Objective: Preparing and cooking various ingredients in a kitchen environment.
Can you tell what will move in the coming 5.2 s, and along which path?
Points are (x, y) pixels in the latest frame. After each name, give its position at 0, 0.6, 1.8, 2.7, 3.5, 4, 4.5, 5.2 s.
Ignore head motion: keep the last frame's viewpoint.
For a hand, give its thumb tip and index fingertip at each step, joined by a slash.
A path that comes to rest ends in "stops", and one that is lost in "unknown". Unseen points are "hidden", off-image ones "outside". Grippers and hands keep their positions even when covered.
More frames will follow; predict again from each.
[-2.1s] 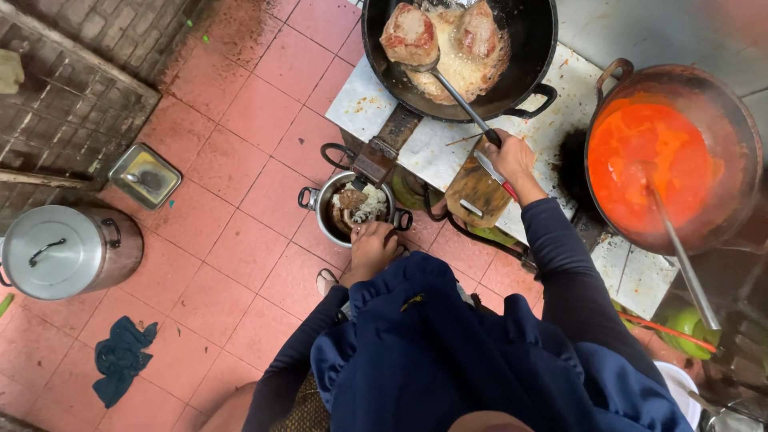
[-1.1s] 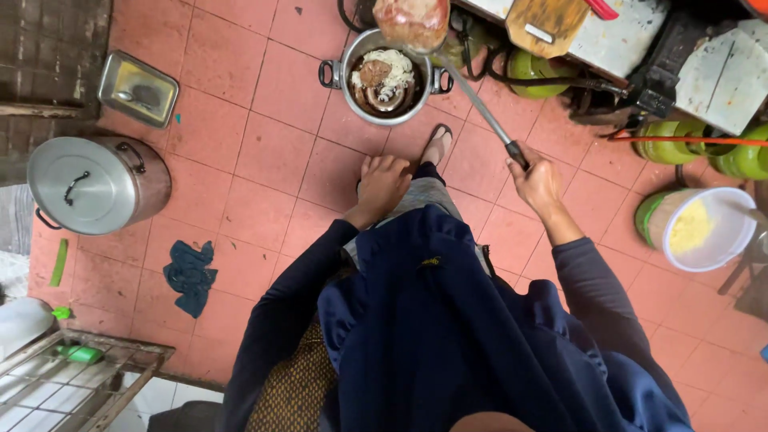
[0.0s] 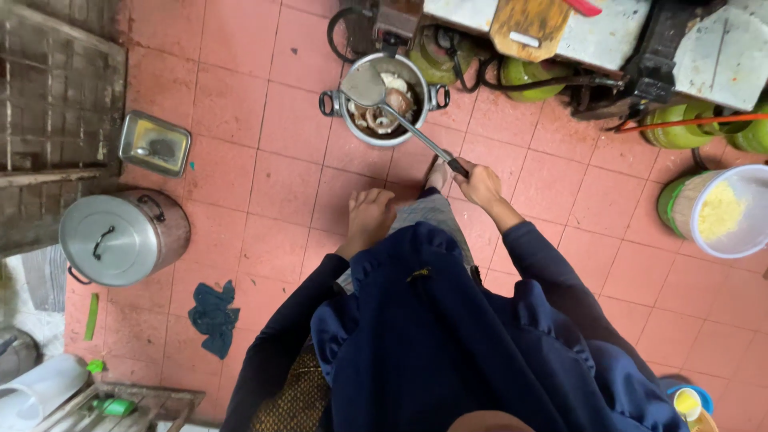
long metal spatula with dark handle: (408, 125) outside outside outside (503, 75) (440, 146) (440, 136) outside
browned fried meat piece: outside outside outside outside (437, 13) (401, 111) (383, 107) (383, 107)
left hand: (391, 206)/(391, 195) (447, 123)/(439, 113) (462, 82)/(454, 71) (458, 79)/(450, 70) (408, 181)/(405, 168) (398, 229)/(396, 219) (387, 227)/(384, 215) (449, 173)/(447, 164)
right hand: (453, 176)/(455, 159) outside outside outside (538, 141)/(548, 120) (470, 187)/(475, 172) (472, 175)/(478, 159) (566, 75)/(580, 43)

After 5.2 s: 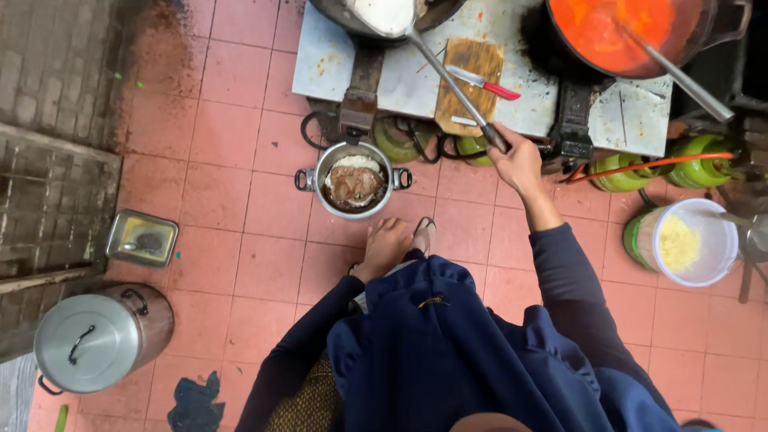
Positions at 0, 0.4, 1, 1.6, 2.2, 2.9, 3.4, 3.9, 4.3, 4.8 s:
long metal spatula with dark handle: (444, 76) outside (422, 13) (411, 26) stops
left hand: (410, 237)/(407, 229) (433, 198)/(428, 188) (448, 173)/(442, 167) (472, 181)/(480, 144) (603, 279)/(651, 267) outside outside outside outside outside
right hand: (489, 148)/(494, 125) (526, 1)/outside (482, 7)/outside (512, 107)/(535, 79) (646, 311)/(686, 319) outside outside outside outside outside

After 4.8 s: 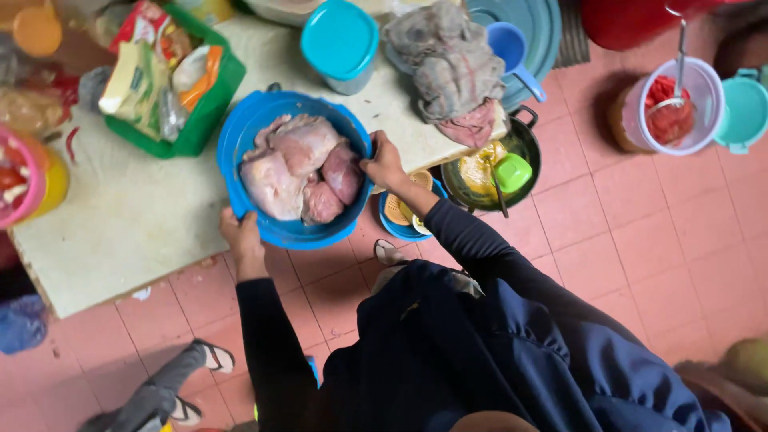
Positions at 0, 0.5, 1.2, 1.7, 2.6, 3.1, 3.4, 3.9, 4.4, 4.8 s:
blue plastic bowl: (295, 169) (443, 209) (726, 242) outside outside outside outside outside outside outside
large pale raw meat piece: (271, 184) (474, 227) outside outside outside outside outside outside stops
pink raw meat piece: (305, 144) (509, 198) outside outside outside outside outside outside stops
left hand: (254, 212)/(245, 205) (428, 249)/(422, 244) (766, 227)/outside outside outside outside outside outside outside outside
right hand: (360, 161)/(367, 144) (554, 235)/(568, 220) outside outside outside outside outside outside outside outside

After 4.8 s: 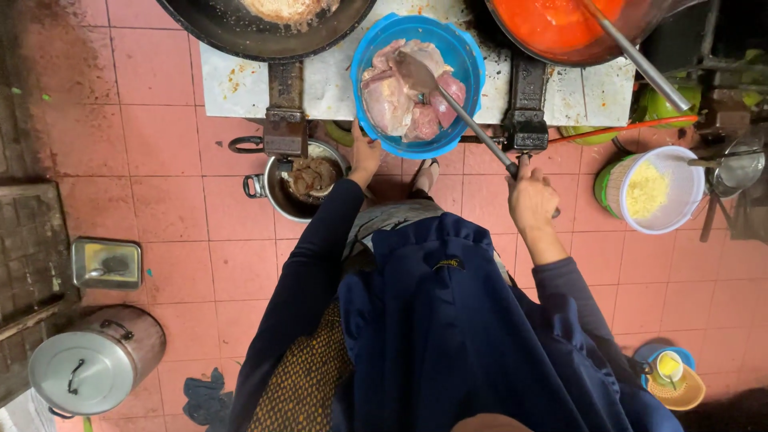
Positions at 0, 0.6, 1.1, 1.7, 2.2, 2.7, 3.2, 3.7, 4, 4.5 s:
long metal spatula with dark handle: (469, 121) (468, 124) (465, 102) (458, 143) (462, 135) (494, 126) (411, 27) outside outside outside
large pale raw meat piece: (386, 104) (386, 104) (385, 104) (380, 115) (410, 94) (424, 83) outside outside outside outside
left hand: (379, 140)/(354, 116) (371, 135)/(347, 109) (379, 138)/(362, 113) (388, 141)/(373, 115) (397, 131)/(394, 97) (388, 147)/(371, 117) (378, 148)/(358, 121) (362, 160)/(340, 136) (363, 161)/(343, 137) (366, 162)/(347, 137)
right hand: (504, 178)/(523, 160) (528, 163)/(538, 154) (545, 123)/(544, 119) (526, 175)/(523, 167) (520, 186)/(520, 182) (548, 185)/(550, 182) (458, 99)/(462, 94) (384, 61)/(396, 63) (398, 59)/(405, 63) (410, 56)/(424, 42)

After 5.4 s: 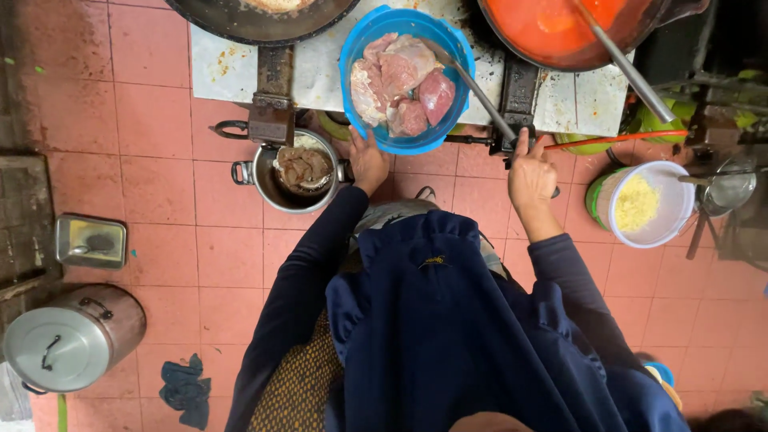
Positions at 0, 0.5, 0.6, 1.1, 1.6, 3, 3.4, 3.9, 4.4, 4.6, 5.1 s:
long metal spatula with dark handle: (482, 98) (485, 110) (486, 120) (481, 97) (478, 101) (460, 120) (465, 115) (468, 112) (462, 112) (464, 115) (465, 119)
pink raw meat piece: (406, 66) (388, 75) (385, 81) (385, 78) (383, 97) (376, 119) (375, 115) (377, 110) (361, 107) (369, 112) (367, 106)
left hand: (384, 152)/(368, 127) (385, 152)/(363, 127) (384, 151)/(361, 128) (385, 150)/(360, 126) (384, 150)/(358, 128) (387, 144)/(372, 132) (398, 130)/(386, 119) (408, 137)/(396, 112) (375, 127)/(348, 108) (376, 137)/(367, 122) (393, 133)/(380, 108)
right hand: (520, 157)/(530, 127) (527, 169)/(537, 149) (539, 176)/(546, 153) (531, 149)/(539, 133) (531, 146)/(536, 124) (510, 153)/(518, 140) (518, 146)/(518, 122) (523, 141)/(524, 126) (513, 144)/(514, 128) (513, 142)/(515, 124) (519, 145)/(516, 135)

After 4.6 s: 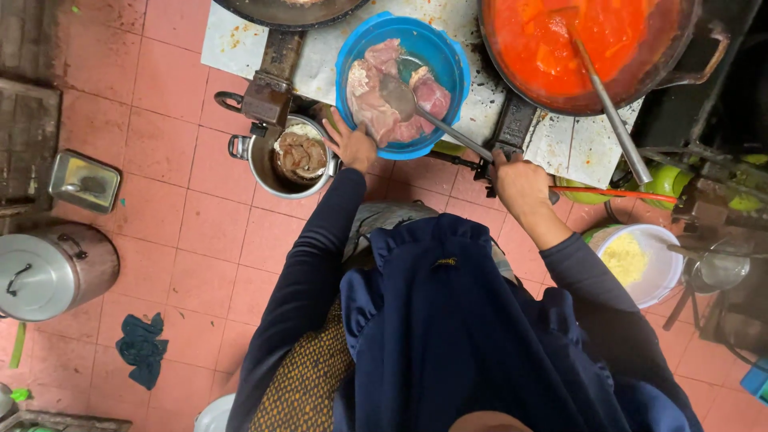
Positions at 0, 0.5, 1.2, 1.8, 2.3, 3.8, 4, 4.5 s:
long metal spatula with dark handle: (450, 132) (454, 138) (436, 137) (446, 139) (443, 132) outside outside outside
pink raw meat piece: (374, 114) (375, 107) (375, 80) (377, 86) (372, 88) outside outside outside
left hand: (367, 137)/(363, 121) (385, 137)/(377, 110) (370, 138)/(368, 119) (362, 134)/(353, 112) (355, 103)/(349, 77) (289, 114)/(269, 79) (268, 117)/(248, 87) (257, 118)/(234, 88)
right hand: (492, 169)/(497, 152) (500, 174)/(500, 164) (478, 176)/(480, 164) (483, 186)/(486, 175) (486, 174)/(491, 161) (396, 38)/(407, 31) (370, 10)/(381, 6) outside

